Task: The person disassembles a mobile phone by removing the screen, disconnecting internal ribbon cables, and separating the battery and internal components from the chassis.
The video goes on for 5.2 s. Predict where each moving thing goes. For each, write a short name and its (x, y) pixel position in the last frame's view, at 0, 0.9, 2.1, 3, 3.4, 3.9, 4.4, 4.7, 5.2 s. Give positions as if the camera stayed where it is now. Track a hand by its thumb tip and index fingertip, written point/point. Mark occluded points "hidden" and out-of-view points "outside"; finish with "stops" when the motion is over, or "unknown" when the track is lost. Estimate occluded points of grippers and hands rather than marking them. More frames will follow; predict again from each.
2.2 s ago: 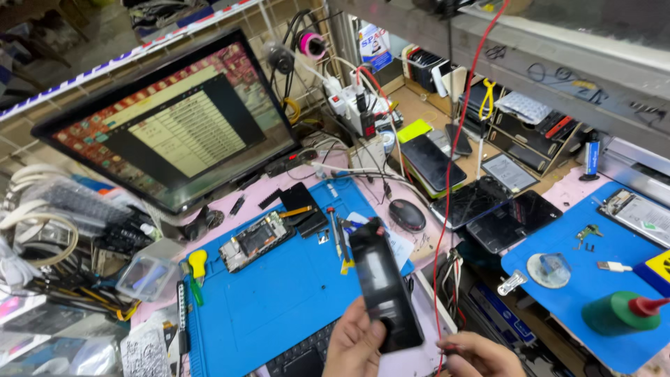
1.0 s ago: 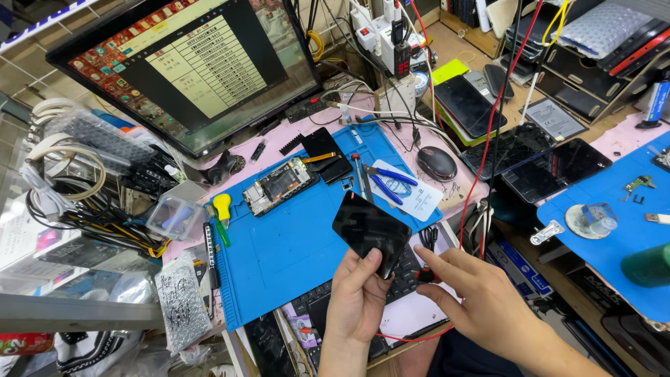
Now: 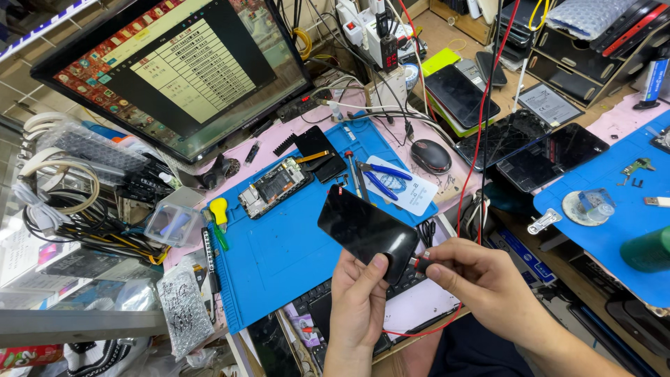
black phone with red screen tab: (367, 235) (356, 232) (469, 264) (477, 252) (479, 250) (513, 217) (534, 160) (535, 161) (539, 158)
charging cable with red multi-head plug: (421, 263) (421, 260) (487, 339) (469, 310) (473, 306) (496, 274) hidden hidden hidden
left hand: (381, 253)/(372, 230) (393, 257)/(369, 233) (484, 309)/(477, 274) (483, 282)/(473, 253) (484, 279)/(474, 247) (514, 237)/(515, 206) (528, 167)/(518, 147) (531, 167)/(515, 147) (533, 164)/(521, 145)
right hand: (433, 272)/(422, 263) (429, 267)/(423, 263) (499, 301)/(485, 300) (497, 281)/(480, 269) (499, 278)/(483, 264) (544, 264)/(523, 242) (510, 292)/(503, 280) (506, 289)/(498, 279) (500, 291)/(494, 283)

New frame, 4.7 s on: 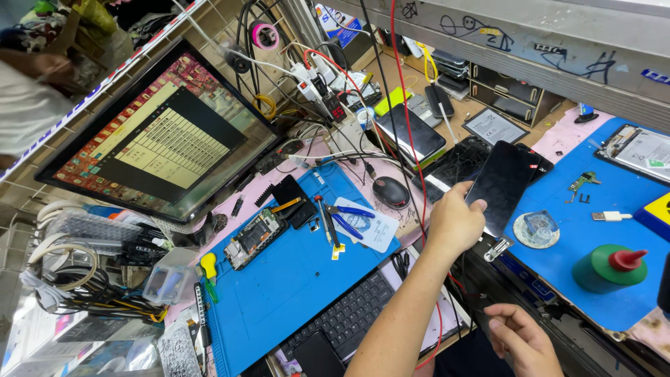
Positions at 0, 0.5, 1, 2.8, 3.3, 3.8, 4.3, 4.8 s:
red-capped silver screwdriver: (323, 219) (323, 219) (323, 219) (303, 232) (294, 245) (244, 344) stops
black tweezers: (332, 226) (332, 226) (332, 226) hidden (333, 229) (270, 293) stops
blue-handled cutting pliers: (347, 218) (347, 218) (347, 218) (347, 218) (347, 218) (347, 218) (312, 245) (258, 267)
white printed card: (367, 225) (367, 225) (367, 225) (367, 225) (367, 225) (367, 225) (334, 238) (319, 245)
left hand: (483, 202)/(469, 182) (483, 200)/(472, 181) (513, 247)/(516, 236) unknown
right hand: (494, 322)/(486, 311) (487, 325)/(481, 317) (493, 325)/(488, 317) (312, 244)/(328, 234) (309, 249)/(316, 238) (262, 299)/(258, 287) (349, 244)/(347, 224) (350, 263)/(347, 247)

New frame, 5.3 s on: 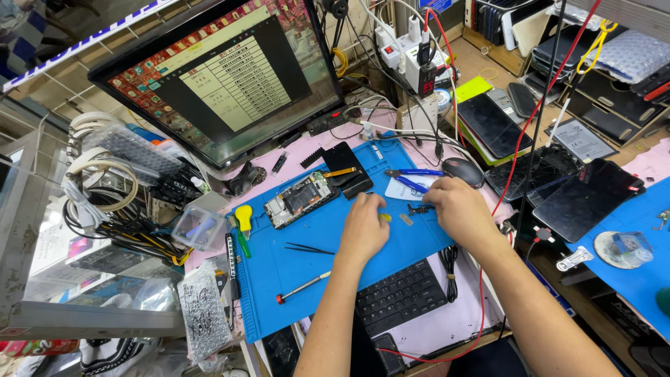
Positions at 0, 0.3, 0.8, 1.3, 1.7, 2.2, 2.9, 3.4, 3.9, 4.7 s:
white printed card: (408, 187) (380, 210) stops
small yellow tape scraps and phone bits: (386, 218) (380, 217) (378, 221) (380, 225) (352, 227) (359, 251) (373, 296) outside outside outside
white desk drawer: (382, 319) (382, 319) (382, 319) (382, 319) (382, 319) (382, 319) (382, 319) (417, 299) (379, 309) (351, 316)
left hand: (381, 218)/(381, 206) (376, 221)/(374, 205) (370, 215)/(365, 209) (378, 229)/(376, 217) (354, 224)/(352, 220) (366, 245)/(355, 241) (367, 268)/(380, 266) outside outside outside/(311, 372)
right hand: (435, 203)/(425, 199) (420, 224)/(413, 210) (398, 225)/(396, 217) (399, 226)/(390, 219) (396, 225)/(388, 220) (397, 208)/(388, 202) (384, 260)/(383, 272) outside/(350, 371) (396, 363)/(387, 357) (372, 335)/(372, 328)

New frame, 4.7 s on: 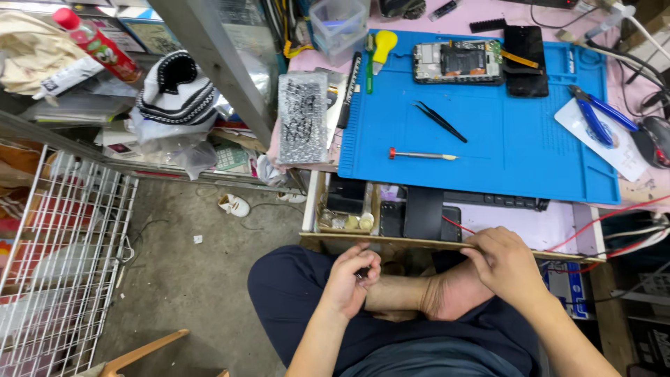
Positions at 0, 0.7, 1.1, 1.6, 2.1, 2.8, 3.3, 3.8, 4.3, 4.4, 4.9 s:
small yellow tape scraps and phone bits: (362, 272) (359, 270) (359, 268) (364, 268) (372, 262) hidden hidden hidden hidden hidden hidden
white desk drawer: (452, 220) (459, 218) (459, 218) (459, 218) (459, 218) (437, 209) (479, 210) stops
glossy black smartphone: (396, 220) (449, 222) (484, 220) (600, 197) (551, 168) (512, 160) (532, 160) stops
clear plastic bag with yellow items: hidden hidden hidden hidden hidden hidden hidden (366, 229) (350, 236) (353, 237) (360, 242)
left hand: (368, 256)/(371, 241) (365, 254)/(371, 239) (365, 251)/(373, 235) (370, 252)/(376, 236) (381, 245)/(385, 237) (377, 254)/(382, 240) (367, 190)/(365, 183) (345, 248)/(350, 237) (357, 246)/(346, 239) (361, 245)/(349, 237) (334, 211)/(329, 198)
right hand: (468, 249)/(471, 243) (462, 217)/(466, 222) (515, 214)/(513, 204) (659, 222)/(664, 208) (573, 210)/(574, 199) (537, 199)/(542, 190) (556, 203)/(565, 188) (468, 256)/(459, 243) (377, 253)/(374, 248) (380, 258)/(376, 253) (395, 295)/(388, 276)

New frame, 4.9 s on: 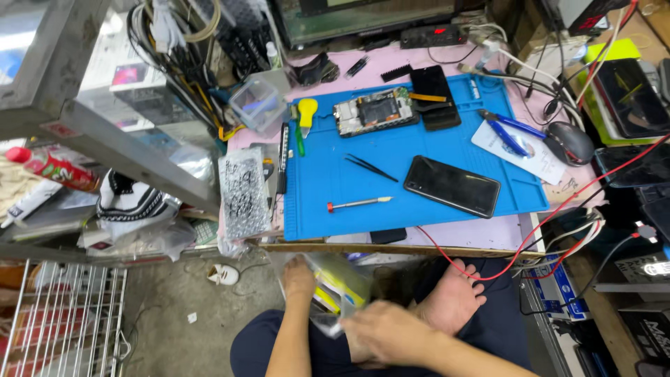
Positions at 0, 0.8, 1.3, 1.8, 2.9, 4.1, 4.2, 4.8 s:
glossy black smartphone: (452, 186) (440, 209) (388, 246) (365, 279) (310, 274) stops
clear plastic bag with yellow items: (329, 293) (286, 284) (286, 284) (286, 284) (327, 293) (326, 278) stops
silver phone chassis with battery: (375, 113) (375, 113) (375, 113) (375, 113) (375, 113) (427, 147) (420, 150) (412, 156)
left hand: (306, 266)/(298, 255) (332, 283)/(330, 273) (364, 258)/(356, 232) (337, 273)/(325, 249) (296, 263)/(286, 260) (376, 246)/(368, 221) (410, 208)/(391, 179) (430, 151)/(405, 123)
right hand: (363, 341)/(351, 324) (459, 231)/(451, 205) (400, 291)/(409, 235) (382, 298)/(380, 274) (357, 251)/(341, 245) (435, 179)/(443, 138) (430, 182)/(440, 140) (460, 168)/(447, 152)

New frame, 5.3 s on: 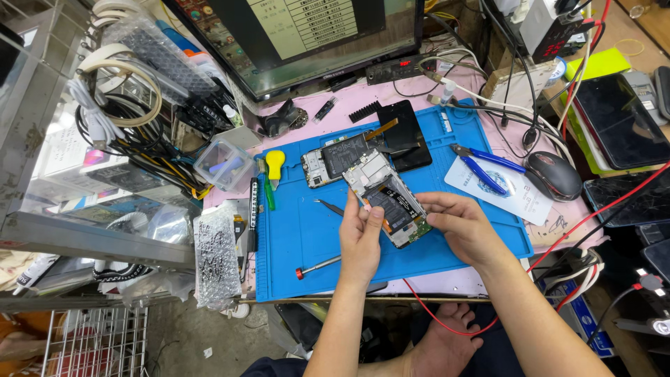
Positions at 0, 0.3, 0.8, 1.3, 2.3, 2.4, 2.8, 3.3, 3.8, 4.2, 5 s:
silver phone chassis with battery: (387, 199) (385, 200) (388, 191) (393, 184) (379, 207) (380, 207) (383, 212) (391, 232) (391, 219) (394, 212) (413, 220)
dark phone frame with battery: (335, 159) (335, 159) (335, 159) (335, 159) (335, 159) (335, 159) (335, 159) (339, 159) (328, 147) (330, 154) (360, 215)
left hand: (381, 206)/(361, 174) (378, 207)/(353, 176) (386, 214)/(366, 188) (405, 239)/(398, 222) (385, 223)/(374, 207) (386, 222)/(378, 211) (389, 226)/(379, 216) (341, 182)/(324, 134) (330, 179)/(310, 138) (329, 180)/(312, 139) (352, 250)/(341, 186)
right hand: (431, 219)/(415, 200) (429, 220)/(414, 200) (426, 214)/(412, 194) (427, 212)/(416, 191) (416, 220)/(402, 200) (413, 216)/(402, 201) (413, 211)/(404, 203) (411, 216)/(404, 214) (410, 213)/(406, 207) (413, 208)/(412, 193) (426, 208)/(426, 191)

